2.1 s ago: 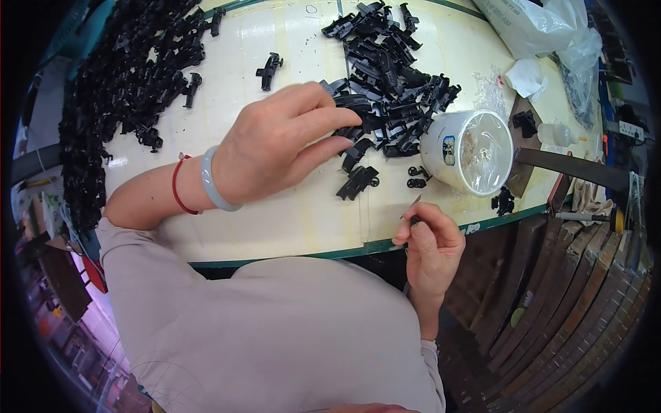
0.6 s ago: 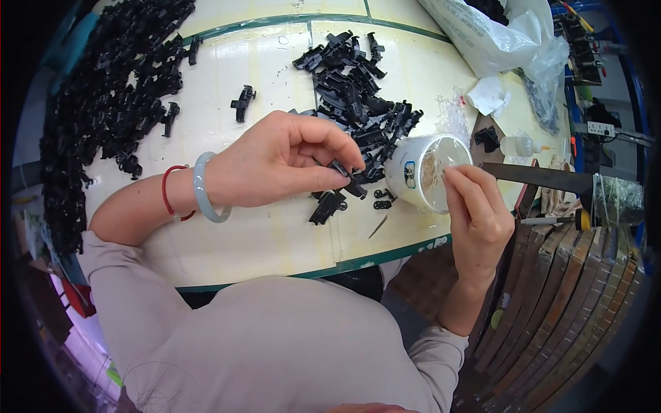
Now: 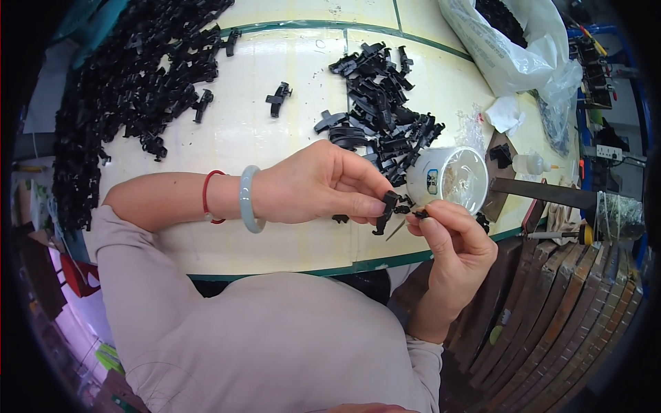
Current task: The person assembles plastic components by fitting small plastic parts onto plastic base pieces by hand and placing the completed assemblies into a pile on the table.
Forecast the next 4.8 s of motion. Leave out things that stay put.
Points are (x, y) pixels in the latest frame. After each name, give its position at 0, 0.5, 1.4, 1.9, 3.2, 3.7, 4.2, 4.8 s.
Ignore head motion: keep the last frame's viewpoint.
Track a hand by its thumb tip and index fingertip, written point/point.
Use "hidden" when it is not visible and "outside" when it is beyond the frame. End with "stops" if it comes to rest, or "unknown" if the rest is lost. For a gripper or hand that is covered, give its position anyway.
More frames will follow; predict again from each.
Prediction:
black plastic base piece: (385, 213) (385, 214) (265, 104) (236, 59) stops
black plastic base piece: hidden hidden (343, 166) (343, 166) (345, 158) (329, 172) (364, 202) (365, 204)
small black plastic part: (420, 213) (402, 207) hidden hidden hidden hidden hidden hidden
small black plastic part: hidden hidden hidden hidden hidden (461, 203) (393, 208) (380, 196)
left hand: (376, 212)/(389, 204) (373, 211)/(387, 204) (256, 107)/(264, 89) (313, 187)/(315, 171) (335, 161)/(338, 146) (338, 193)/(351, 173) (356, 204)/(367, 200) (358, 208)/(371, 203)
right hand: (422, 223)/(429, 208) (406, 219)/(407, 204) (399, 231)/(410, 220) (390, 238)/(397, 234) (466, 200)/(470, 182) (463, 215)/(471, 200) (393, 216)/(402, 202) (382, 207)/(388, 189)

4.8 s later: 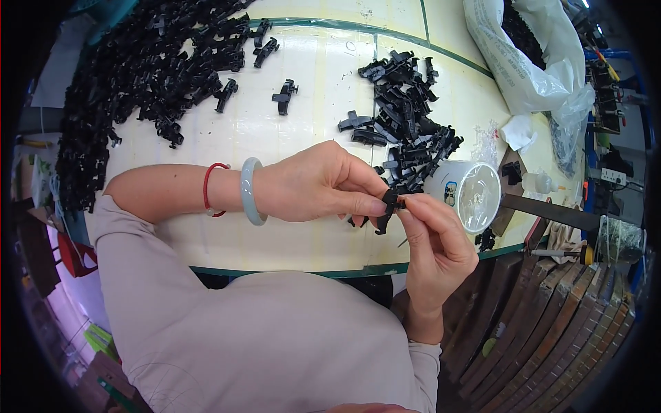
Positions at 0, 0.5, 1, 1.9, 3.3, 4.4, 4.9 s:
black plastic base piece: (386, 211) (366, 160) (329, 129) (262, 79) stops
black plastic base piece: (363, 210) (363, 210) (363, 210) (372, 230) (393, 206) (396, 223) (365, 168)
small black plastic part: hidden (414, 216) (411, 218) (425, 241) hidden (407, 214) hidden
left hand: (379, 214)/(390, 210) (359, 164)/(357, 161) (282, 122)/(287, 101) (363, 230)/(369, 221) (376, 211)/(396, 193) (385, 221)/(396, 213) (350, 168)/(363, 152)
right hand: (401, 214)/(410, 198) (433, 213)/(451, 194) (407, 225)/(419, 215) (423, 249)/(428, 231) (478, 217)/(484, 199) (410, 227)/(417, 216) (436, 221)/(443, 205)

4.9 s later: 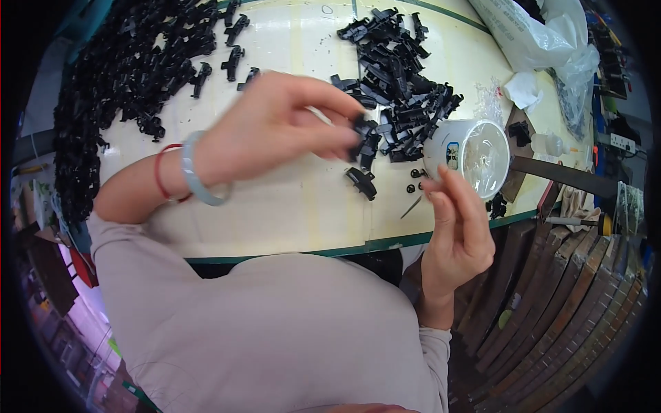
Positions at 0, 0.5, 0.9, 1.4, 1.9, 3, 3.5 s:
black plastic base piece: (357, 136) (281, 98) (228, 76) stops
black plastic base piece: (360, 184) (360, 184) (367, 188) (385, 195) (393, 182) (404, 188) (377, 195)
small black plastic part: hidden hidden (438, 233) (490, 201) hidden (419, 180) (387, 189)
left hand: (342, 138)/(356, 119) (257, 102)/(262, 67) (353, 199)/(369, 189) (376, 205)/(382, 191) (389, 179)/(391, 172) (395, 185)/(403, 180) (365, 190)/(372, 183)
right hand: (442, 191)/(449, 173) (420, 210)/(426, 204) (436, 235)/(441, 221) (486, 209)/(500, 200) (485, 195)/(493, 165) (419, 189)/(428, 174) (389, 197)/(407, 174)

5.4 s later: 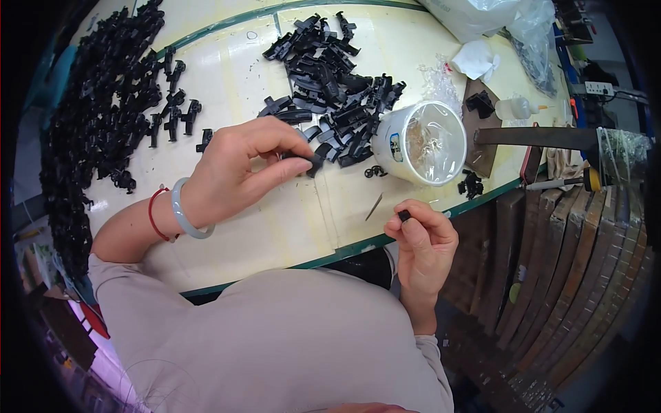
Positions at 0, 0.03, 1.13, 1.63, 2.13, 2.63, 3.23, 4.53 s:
black plastic base piece: (299, 159) (297, 160) (315, 196) (308, 201) (303, 205) (184, 117) stops
black plastic base piece: (274, 106) (274, 106) (274, 106) (274, 106) (274, 106) (274, 106) (272, 109) (321, 166)
small black plastic part: (404, 215) (405, 215) (364, 183) (350, 184) (328, 192) hidden hidden hidden
small black plastic part: hidden hidden hidden hidden hidden hidden (397, 219) (430, 149)
left hand: (296, 164)/(307, 154) (297, 166)/(307, 157) (317, 194)/(333, 178) unknown
right hand: (406, 227)/(409, 205) (408, 226)/(411, 206) (366, 194)/(369, 174) (352, 192)/(353, 173) (332, 201)/(332, 183) (383, 195)/(393, 179) (390, 227)/(399, 218) (447, 166)/(443, 145)

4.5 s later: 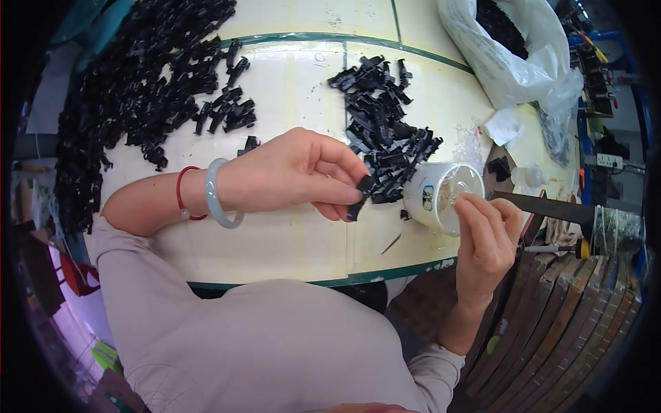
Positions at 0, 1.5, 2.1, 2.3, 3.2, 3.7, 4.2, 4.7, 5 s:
black plastic base piece: (360, 197) (363, 227) hidden hidden hidden hidden hidden hidden (229, 143)
small black plastic part: (452, 201) (376, 222) hidden hidden hidden hidden hidden hidden hidden
left hand: (352, 194)/(362, 186) (351, 226)/(362, 216) (272, 155)/(280, 132) (307, 174)/(315, 154) (496, 40)/(483, 30) (512, 6)/outside (499, 22)/(481, 11) (437, 185)/(392, 185) (389, 248)/(381, 235)
right hand: (463, 219)/(465, 200) (377, 237)/(396, 219) (398, 228)/(409, 218) (394, 229)/(405, 223) (383, 225)/(390, 224) (387, 222)/(395, 220) (385, 224)/(392, 222) (395, 223)/(403, 221) (393, 239)/(402, 234)

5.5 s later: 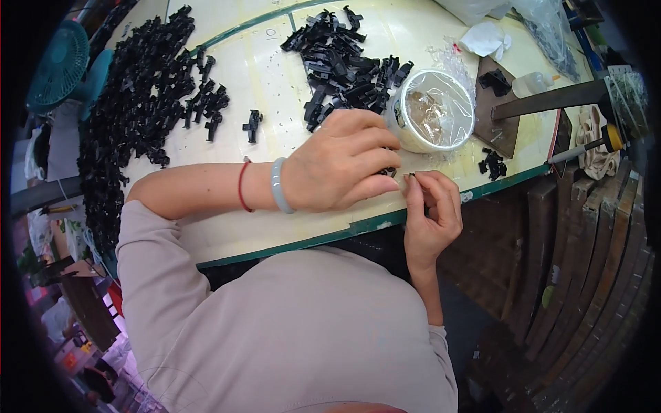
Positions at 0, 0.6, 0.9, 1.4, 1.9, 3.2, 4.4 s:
black plastic base piece: hidden (312, 114) (312, 114) (317, 117) (311, 114) (340, 166) (277, 138)
small black plastic part: (411, 177) (441, 190) (442, 191) (444, 186) (467, 130) (390, 171) (290, 137)
handful of small black plastic parts: (387, 171) (368, 168) stops
left hand: (386, 185)/(393, 163) (306, 142)/(313, 128) (309, 115)/(302, 94) (318, 133)/(308, 117) (315, 132)/(304, 114) (341, 170)/(360, 153) (273, 143)/(280, 127)
right hand: (409, 182)/(417, 174) (436, 198)/(446, 186) (438, 201)/(447, 185) (445, 196)/(452, 180) (470, 142)/(476, 128) (384, 182)/(392, 167) (416, 192)/(427, 176)

